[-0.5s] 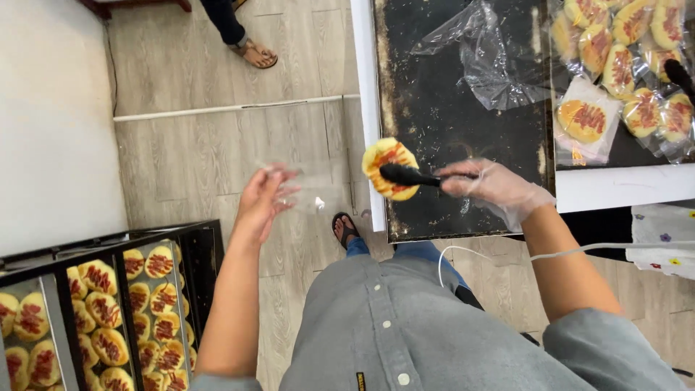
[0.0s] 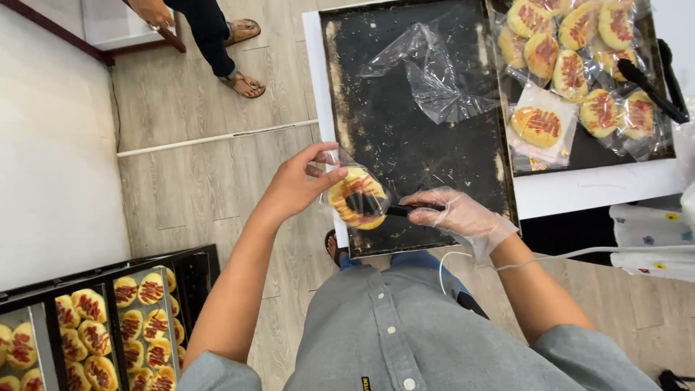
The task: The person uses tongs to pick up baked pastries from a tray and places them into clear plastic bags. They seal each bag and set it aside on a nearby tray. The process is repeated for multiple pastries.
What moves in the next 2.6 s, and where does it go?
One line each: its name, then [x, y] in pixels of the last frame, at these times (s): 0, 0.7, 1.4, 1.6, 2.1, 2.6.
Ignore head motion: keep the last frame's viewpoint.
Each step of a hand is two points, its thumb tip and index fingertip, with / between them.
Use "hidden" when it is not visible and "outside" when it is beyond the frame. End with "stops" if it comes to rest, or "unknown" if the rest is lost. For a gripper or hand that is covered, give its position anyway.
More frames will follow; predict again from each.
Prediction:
black tongs: [395, 210] [420, 181] [335, 233] [329, 243] [313, 264] [318, 276]
oval pastry with red topping: [358, 198] [390, 158] [306, 202] [303, 209] [284, 236] [274, 229]
clear plastic bag: [350, 182] [388, 145] [287, 204] [279, 217] [277, 243] [274, 229]
left hand: [348, 173]/[338, 148] [385, 184]/[365, 178] [295, 254]/[294, 248] [279, 264]/[281, 260] [265, 273]/[272, 248] [258, 244]/[267, 235]
right hand: [412, 220]/[404, 205] [437, 194]/[429, 183] [346, 253]/[345, 236] [338, 264]/[339, 247] [321, 283]/[322, 265] [325, 298]/[333, 277]

